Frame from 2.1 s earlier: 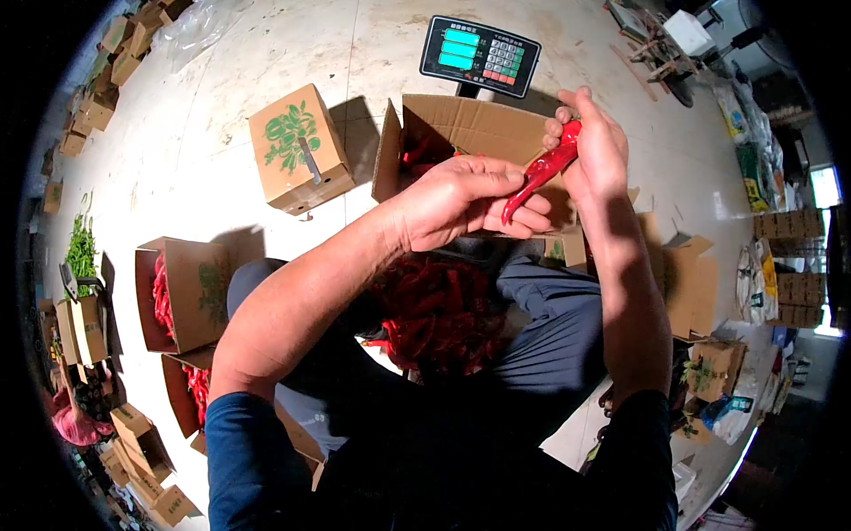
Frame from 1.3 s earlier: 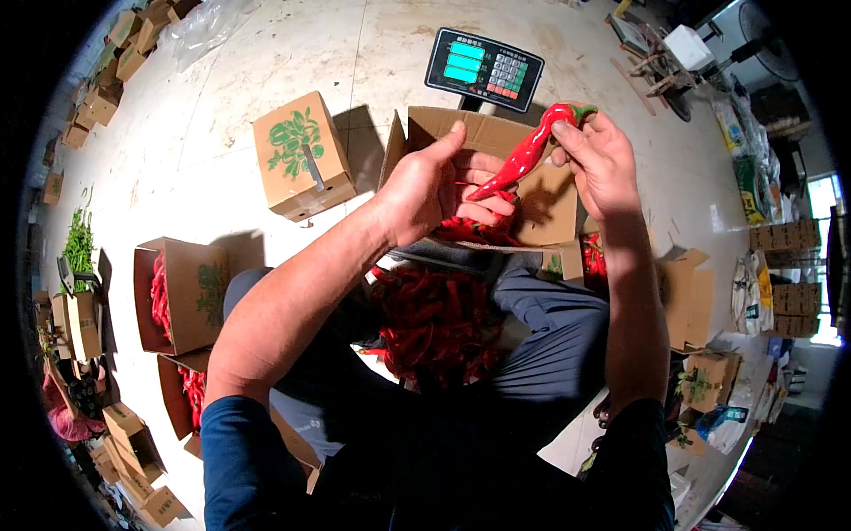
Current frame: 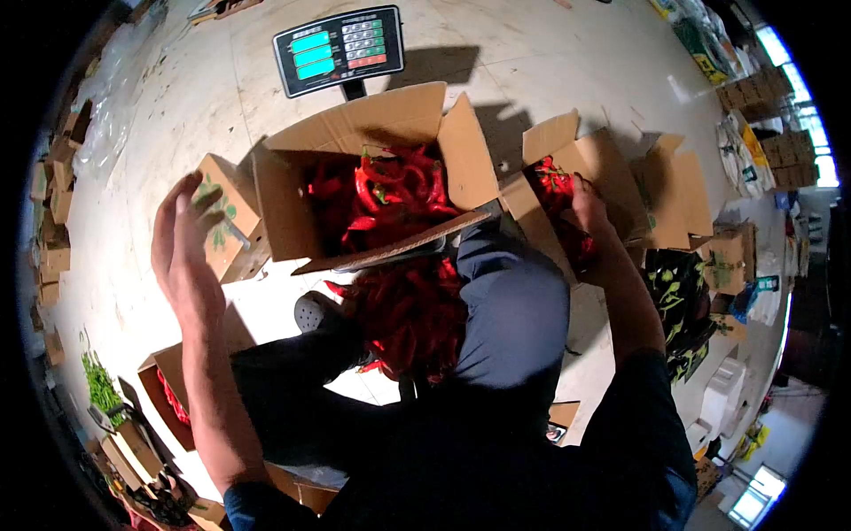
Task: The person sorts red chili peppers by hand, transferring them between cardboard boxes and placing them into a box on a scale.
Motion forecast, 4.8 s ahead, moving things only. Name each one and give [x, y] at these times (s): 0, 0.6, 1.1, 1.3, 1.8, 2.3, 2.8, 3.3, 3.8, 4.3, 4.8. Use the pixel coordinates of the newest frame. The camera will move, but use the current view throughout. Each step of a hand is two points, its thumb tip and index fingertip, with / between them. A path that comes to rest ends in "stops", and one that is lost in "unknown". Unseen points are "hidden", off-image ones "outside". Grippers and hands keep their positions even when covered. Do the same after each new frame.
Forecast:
bunch of red and green chili peppers: hidden hidden hidden hidden [564, 181] [582, 124] [292, 119] [457, 13] [406, 32] [449, 35] [459, 39]
curved red chili pepper: hidden hidden hidden hidden hidden [564, 137] [263, 174] [278, 143] [297, 140] [297, 125] [311, 137]
slender red chili pepper: hidden hidden hidden hidden hidden [598, 119] [309, 105] [474, 30] [427, 44] [469, 66] [473, 71]
left hand: [183, 199]/[189, 176] [282, 185]/[278, 165] [318, 207]/[317, 190] [323, 209]/[327, 190] [331, 240]/[332, 223] [366, 250]/[367, 231] [272, 206]/[262, 144] [248, 165]/[240, 134] [269, 175]/[251, 132] [245, 199]/[251, 131] [265, 214]/[265, 151]
right hand: [565, 198]/[577, 181] [542, 181]/[542, 168] [542, 183]/[542, 176] [538, 184]/[540, 180] [567, 188]/[572, 182] [575, 153]/[565, 147] [300, 184]/[288, 186] [404, 69]/[384, 62] [372, 95]/[355, 109] [393, 125]/[371, 99] [402, 126]/[381, 97]

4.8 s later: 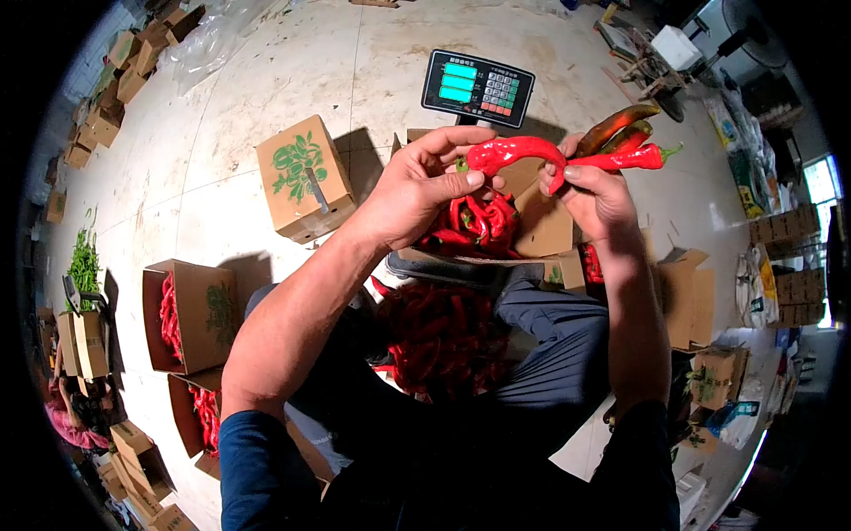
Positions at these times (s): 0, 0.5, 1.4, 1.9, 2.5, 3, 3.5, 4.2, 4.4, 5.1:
bunch of red and green chili peppers: [622, 139] [568, 133] [560, 136] [562, 143] [548, 136] [512, 152] [504, 160] hidden hidden hidden
slender red chili pepper: [622, 159] [569, 138] [484, 155] [483, 153] hidden hidden hidden hidden hidden hidden
curved green-orange chili pepper: hidden hidden hidden hidden hidden hidden [507, 171] [492, 168] [495, 173] [491, 179]
long red-green chili pepper: hidden hidden hidden hidden hidden hidden [508, 128] [550, 122] [569, 108] [551, 123]
left hand: [480, 174]/[490, 136] [484, 208]/[473, 164] [478, 153]/[490, 139] [477, 150]/[484, 150] [491, 185]/[456, 152] [497, 160]/[503, 151] [482, 166]/[479, 115] [484, 172]/[484, 130] [484, 175]/[489, 138] [470, 188]/[474, 164]
right hand: [573, 170]/[565, 147] [549, 166]/[555, 165] [529, 171]/[516, 169] [533, 175]/[523, 168] [537, 171]/[543, 164] [502, 183]/[516, 158] [532, 157]/[510, 159] [547, 151]/[536, 161] [558, 149]/[541, 161] [553, 151]/[541, 154]

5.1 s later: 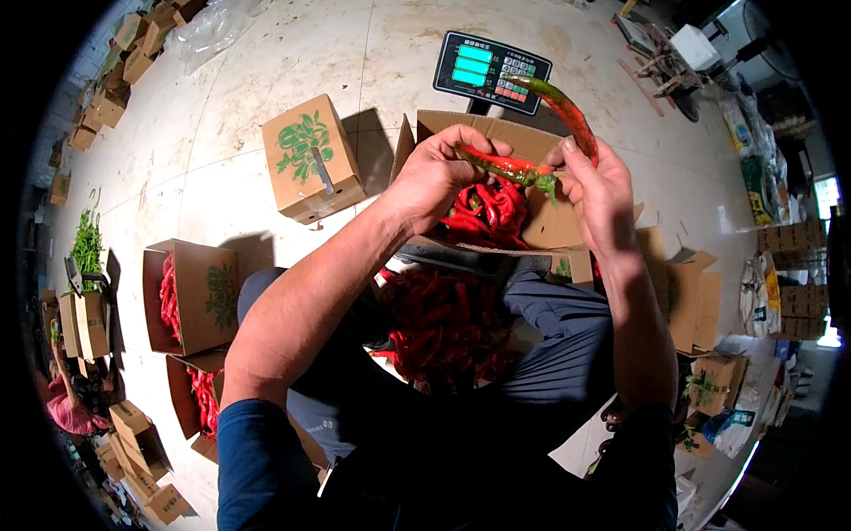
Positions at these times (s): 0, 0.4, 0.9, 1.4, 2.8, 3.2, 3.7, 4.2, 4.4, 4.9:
curved green-orange chili pepper: [503, 166] [492, 175] hidden hidden [480, 201] stops
long red-green chili pepper: [568, 112] [562, 115] [516, 142] [508, 153] [502, 176] stops
left hand: [481, 174]/[487, 149] [466, 178]/[479, 155] [498, 148]/[509, 112] [495, 141]/[488, 145] [462, 175]/[471, 166] [460, 188]/[464, 187] [490, 214]/[491, 209] [475, 255]/[472, 244] [475, 274]/[475, 258] [479, 302]/[488, 282]
right hand: [571, 140]/[558, 142] [568, 140]/[560, 145] [529, 183]/[509, 194] [521, 200]/[520, 174] [618, 284]/[633, 257] [604, 293]/[619, 280] [606, 313]/[631, 299] [601, 310]/[623, 292] [603, 307]/[620, 291] [617, 301]/[633, 298]

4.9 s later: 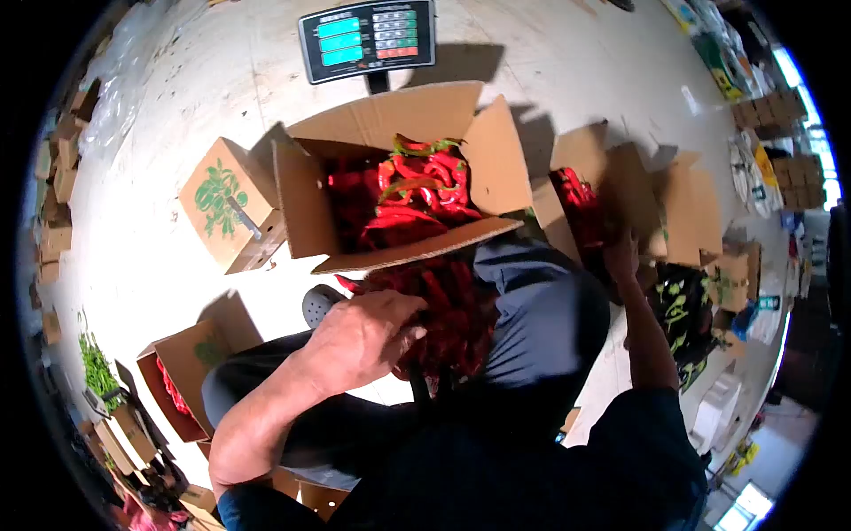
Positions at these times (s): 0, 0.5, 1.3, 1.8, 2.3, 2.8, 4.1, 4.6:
bunch of red chili peppers: hidden hidden [662, 235] [620, 162] [408, 122] [388, 138] [430, 200] [432, 198]
orange-red chili pepper: hidden hidden [639, 227] [546, 138] [292, 146] [307, 138] [277, 165] [243, 182]
left hand: [415, 335]/[419, 307] [433, 332]/[437, 309] [455, 323]/[455, 302] [473, 241]/[470, 186] [289, 185]/[293, 129] [326, 129]/[324, 135] [308, 134]/[317, 108] [223, 122]/[259, 93]
right hand: [603, 235]/[620, 225] [595, 233]/[606, 216] [669, 229]/[668, 219] [619, 150]/[594, 148] [398, 99]/[371, 101] [366, 134]/[350, 122] [408, 172]/[374, 152] [420, 160]/[386, 144]

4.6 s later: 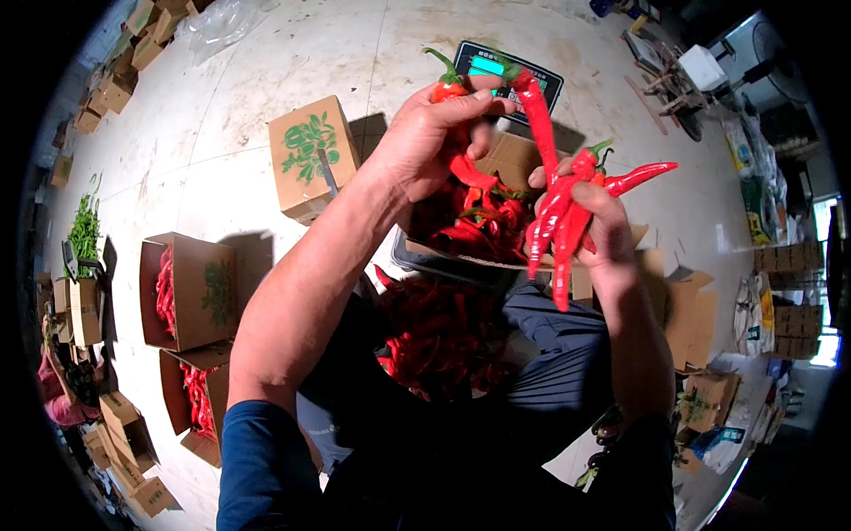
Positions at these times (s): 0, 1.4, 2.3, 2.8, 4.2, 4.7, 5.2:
bunch of red chili peppers: [572, 208] [605, 199] [568, 207] [557, 215] [570, 205] [565, 208] [561, 210]
orange-red chili pepper: [455, 133] [481, 156] [511, 133] [547, 128] [550, 127] [473, 209] hidden
long red chili pepper: [539, 119] [511, 208] hidden hidden hidden hidden hidden
left hand: [486, 90]/[495, 89] [488, 156]/[511, 132] [507, 122]/[490, 94] [522, 146]/[514, 126] [519, 144]/[522, 125] [568, 207]/[535, 126] [542, 434]/[519, 434]
right hand: [581, 184]/[554, 167] [607, 185]/[591, 167] [555, 193]/[559, 168] [547, 201]/[548, 175] [559, 187]/[548, 175] [553, 197]/[548, 191] [549, 196]/[550, 197]

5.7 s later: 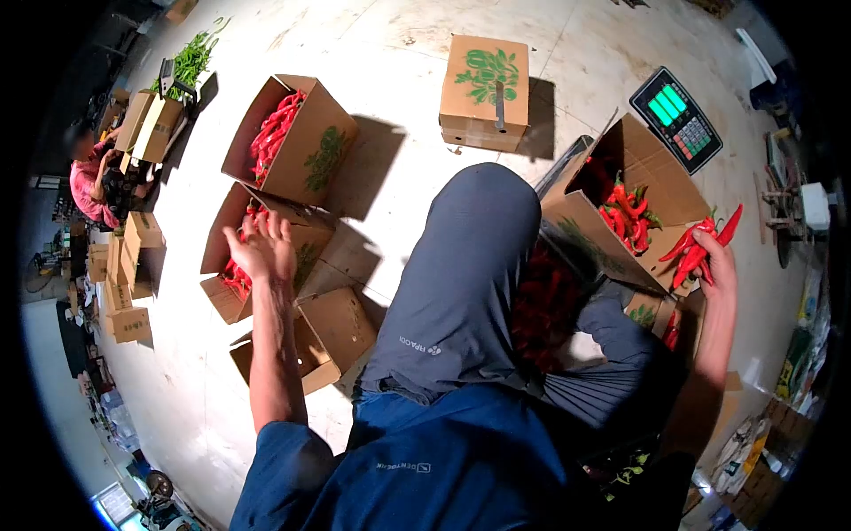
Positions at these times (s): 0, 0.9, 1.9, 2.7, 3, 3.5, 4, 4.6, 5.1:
bunch of red chili peppers: [698, 247] [700, 240] [690, 235] [683, 230] [683, 238] stops
left hand: [225, 230]/[253, 214] outside [463, 122]/[491, 114] [505, 195]/[519, 205] [406, 127]/[419, 127] [304, 160]/[317, 147] [241, 207]/[268, 194] [361, 250]/[374, 251] [431, 315]/[437, 322]
right hand: [699, 231]/[695, 232] [700, 223]/[696, 223] [693, 218]/[690, 215] [679, 217]/[679, 214] stops

